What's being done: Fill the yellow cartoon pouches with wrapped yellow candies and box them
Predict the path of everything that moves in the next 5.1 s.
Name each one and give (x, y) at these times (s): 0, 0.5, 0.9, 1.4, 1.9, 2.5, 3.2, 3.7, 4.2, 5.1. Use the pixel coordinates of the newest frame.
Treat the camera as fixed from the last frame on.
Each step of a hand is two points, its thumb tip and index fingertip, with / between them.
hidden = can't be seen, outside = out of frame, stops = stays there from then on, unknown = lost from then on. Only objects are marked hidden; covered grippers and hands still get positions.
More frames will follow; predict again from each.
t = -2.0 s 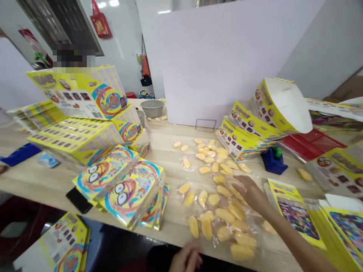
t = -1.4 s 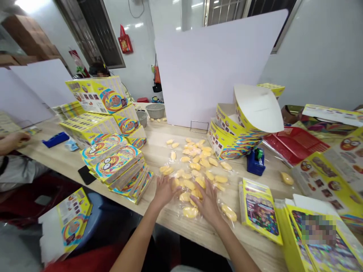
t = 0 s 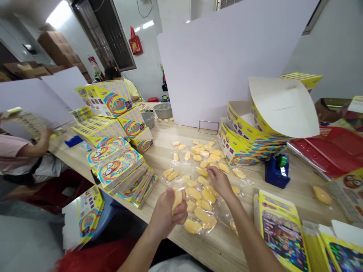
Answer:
wrapped yellow candy: hidden (211, 161) (225, 167) (224, 173) (218, 182) (218, 189) hidden hidden hidden hidden
wrapped yellow candy: hidden hidden hidden (188, 161) (182, 165) (180, 168) (183, 171) (199, 180) (216, 191) hidden
wrapped yellow candy: (176, 157) (176, 157) (176, 157) (176, 157) (176, 157) (176, 157) (176, 157) (176, 157) (173, 157) (182, 175)
left hand: (176, 187)/(187, 200) (189, 163)/(191, 161) (191, 148)/(189, 147) (186, 153)/(193, 157) (177, 154)/(191, 163) (182, 165)/(186, 182) (182, 168)/(197, 181) (174, 177)/(186, 178) (175, 157)/(174, 157) (171, 155)/(188, 171)
right hand: (207, 170)/(206, 169) (206, 159)/(204, 160) (215, 161)/(214, 157) (216, 168)/(213, 180) (211, 175)/(209, 190) (209, 181)/(210, 194) (193, 187)/(200, 161) unknown

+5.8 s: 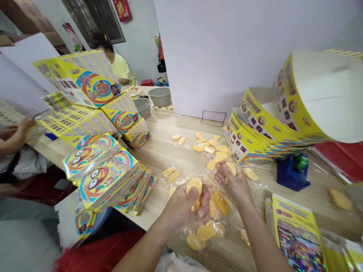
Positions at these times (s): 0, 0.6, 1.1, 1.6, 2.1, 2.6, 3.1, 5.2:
wrapped yellow candy: (230, 169) (222, 196) hidden hidden hidden hidden hidden hidden
wrapped yellow candy: hidden hidden hidden (194, 161) (203, 175) (200, 183) (204, 184) hidden
wrapped yellow candy: hidden hidden hidden (210, 157) (236, 176) (246, 190) (235, 197) hidden
left hand: (193, 188)/(210, 190) (198, 188)/(199, 205) (200, 153)/(202, 142) (194, 152)/(203, 160) (204, 170)/(208, 183) (204, 181)/(202, 197) (210, 184)/(214, 197) (202, 159)/(203, 159)
right hand: (222, 162)/(220, 166) (209, 191)/(211, 192) (210, 153)/(211, 143) (206, 156)/(209, 154) (237, 170)/(224, 154) (231, 178)/(228, 189) (219, 191)/(221, 195) unknown

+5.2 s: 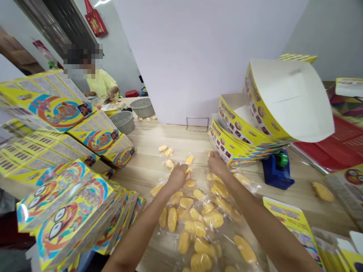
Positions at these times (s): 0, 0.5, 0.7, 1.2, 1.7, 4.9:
wrapped yellow candy: (187, 171) (180, 190) (184, 201) (182, 217) (183, 223) hidden
wrapped yellow candy: hidden (219, 171) (225, 197) (235, 224) hidden hidden
left hand: (190, 173)/(191, 172) (182, 186)/(199, 187) (181, 201)/(205, 206) (185, 218)/(191, 236) (168, 202)/(207, 223) outside/(188, 260)

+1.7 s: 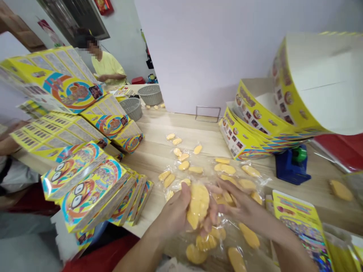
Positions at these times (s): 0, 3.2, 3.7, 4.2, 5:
wrapped yellow candy: hidden (189, 245) outside hidden hidden
left hand: (184, 183)/(221, 206) (195, 262)/(197, 237) outside unknown
right hand: (218, 202)/(212, 178) (225, 222)/(214, 209) unknown

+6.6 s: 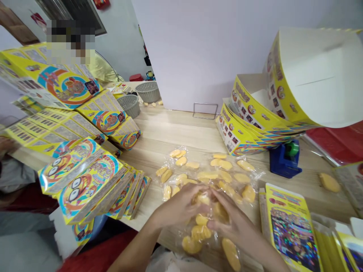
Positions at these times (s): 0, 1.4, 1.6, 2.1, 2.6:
wrapped yellow candy: hidden (236, 190) (235, 192) (250, 205) (213, 222)
left hand: (207, 197)/(211, 188) (172, 171)/(199, 188) (169, 166)/(200, 176) (203, 181)/(208, 173) (219, 217)/(227, 207)
right hand: (209, 217)/(207, 189) (269, 182)/(226, 194) (296, 184)/(222, 181) (249, 205)/(240, 235) (233, 214)/(201, 226)

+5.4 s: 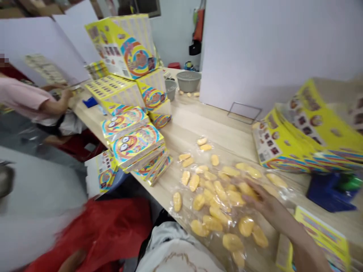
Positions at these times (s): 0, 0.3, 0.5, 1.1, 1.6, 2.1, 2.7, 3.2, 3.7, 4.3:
wrapped yellow candy: hidden hidden (273, 179) (314, 204) (312, 211) hidden hidden hidden hidden hidden
wrapped yellow candy: hidden hidden hidden hidden hidden (245, 162) (262, 179) (272, 201) hidden hidden
wrapped yellow candy: (202, 141) (202, 141) (202, 141) (202, 141) (202, 141) (202, 141) (202, 141) (201, 139) (210, 151) (231, 179)
right hand: (243, 194)/(241, 182) (272, 168)/(274, 168) (269, 176)/(273, 176) (301, 191)/(296, 188) (300, 199)/(279, 200) (244, 164)/(240, 157) (251, 177)/(252, 161) (265, 190)/(253, 194) (260, 186)/(261, 175) unknown

